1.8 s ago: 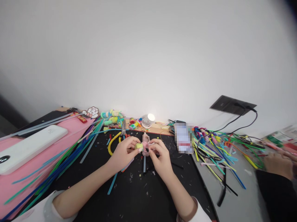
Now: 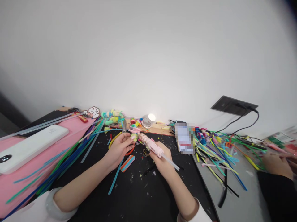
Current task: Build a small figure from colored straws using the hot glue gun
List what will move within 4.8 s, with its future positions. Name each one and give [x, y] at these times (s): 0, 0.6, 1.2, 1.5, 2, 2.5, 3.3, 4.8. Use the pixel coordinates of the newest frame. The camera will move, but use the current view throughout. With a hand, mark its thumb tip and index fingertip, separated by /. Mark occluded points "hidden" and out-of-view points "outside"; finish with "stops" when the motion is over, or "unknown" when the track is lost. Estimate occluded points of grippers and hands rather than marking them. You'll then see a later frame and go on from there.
pink and yellow pipe-cleaner figure: [135, 134] [136, 135] [135, 134] [135, 134] [133, 133] [138, 137] [144, 145] [147, 149]
left hand: [136, 138]/[130, 136] [136, 139]/[131, 137] [135, 138]/[130, 136] [135, 138]/[131, 136] [134, 136]/[129, 135] [139, 144]/[132, 141] [145, 151]/[137, 146] [145, 152]/[142, 150]
right hand: [151, 151]/[149, 148] [150, 151]/[149, 150] [151, 150]/[150, 150] [151, 150]/[150, 150] [157, 150]/[156, 141] [149, 151]/[152, 149] [152, 148]/[151, 154] [154, 149]/[152, 145]

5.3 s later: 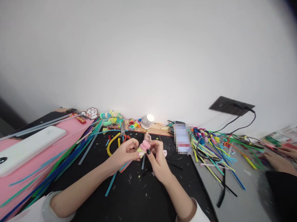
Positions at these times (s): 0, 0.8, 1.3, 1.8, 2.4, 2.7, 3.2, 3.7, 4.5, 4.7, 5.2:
right hand: [149, 151]/[149, 146] [148, 151]/[151, 146] [148, 151]/[148, 152] [148, 151]/[147, 156] [148, 151]/[147, 156] [147, 151]/[147, 156] [148, 151]/[147, 156] [147, 152]/[147, 156] [146, 152]/[146, 157] stops

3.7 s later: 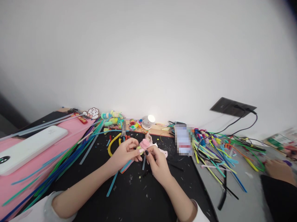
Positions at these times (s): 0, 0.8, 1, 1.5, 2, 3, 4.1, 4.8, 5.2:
pink and yellow pipe-cleaner figure: [142, 146] [142, 147] [142, 147] [141, 147] [141, 147] [135, 137] stops
pink hot glue gun: [148, 139] [148, 139] [148, 139] [148, 139] [148, 139] [151, 143] [152, 148] stops
left hand: [145, 149]/[138, 147] [144, 151]/[137, 147] [144, 151]/[136, 148] [142, 153]/[136, 149] [141, 152]/[136, 148] [135, 138]/[132, 138] [133, 138]/[132, 135] stops
right hand: [147, 152]/[147, 157] [147, 153]/[147, 158] [147, 153]/[147, 158] [146, 155]/[148, 160] [146, 155]/[147, 159] [154, 150]/[154, 141] [150, 152]/[149, 154] stops

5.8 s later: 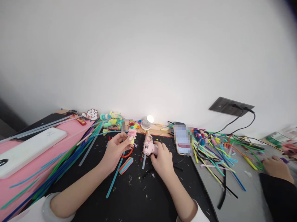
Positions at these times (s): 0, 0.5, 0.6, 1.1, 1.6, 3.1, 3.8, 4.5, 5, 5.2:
pink and yellow pipe-cleaner figure: [132, 136] [136, 140] [137, 141] [143, 146] stops
pink hot glue gun: [148, 146] [146, 138] stops
left hand: [133, 138]/[129, 137] [138, 143]/[131, 142] [139, 145]/[132, 143] [143, 150]/[136, 148] [143, 150]/[139, 150] [142, 149]/[141, 148] [142, 149]/[143, 149] [142, 147]/[143, 148] [144, 152]/[141, 149] [145, 153]/[141, 148]
right hand: [155, 154]/[153, 144] [150, 150]/[148, 150] [148, 151]/[146, 154] [147, 152]/[148, 157] [146, 150]/[149, 154] [146, 150]/[149, 154] [146, 151]/[146, 144] [146, 151]/[147, 145] stops

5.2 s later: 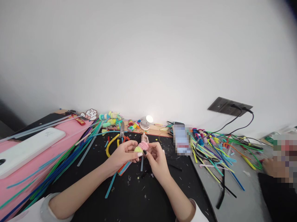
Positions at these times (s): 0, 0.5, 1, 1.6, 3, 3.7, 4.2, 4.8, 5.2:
pink and yellow pipe-cleaner figure: [141, 148] [142, 147] [142, 147] [143, 147] [144, 147] [143, 148] [145, 146] stops
left hand: [144, 153]/[139, 148] [143, 154]/[139, 147] [143, 153]/[140, 147] [142, 151]/[139, 146] [137, 148]/[135, 154] [137, 147]/[134, 155] [133, 142]/[133, 149] [128, 138]/[128, 145] [132, 142]/[133, 144]
right hand: [146, 151]/[146, 147] [147, 150]/[147, 147] [146, 150]/[147, 148] [145, 150]/[151, 149] [145, 150]/[151, 150] [145, 150]/[151, 149] [148, 147]/[153, 148] stops

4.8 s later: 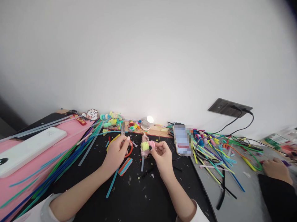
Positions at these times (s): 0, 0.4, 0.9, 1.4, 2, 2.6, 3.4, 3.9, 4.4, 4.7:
left hand: [129, 138]/[129, 145] [133, 142]/[134, 144] [137, 147]/[139, 151] [133, 147]/[135, 149] [133, 144]/[128, 153] [136, 148]/[138, 151] [135, 148]/[138, 151] [131, 143]/[130, 150] [132, 142]/[127, 152] [133, 143]/[132, 151]

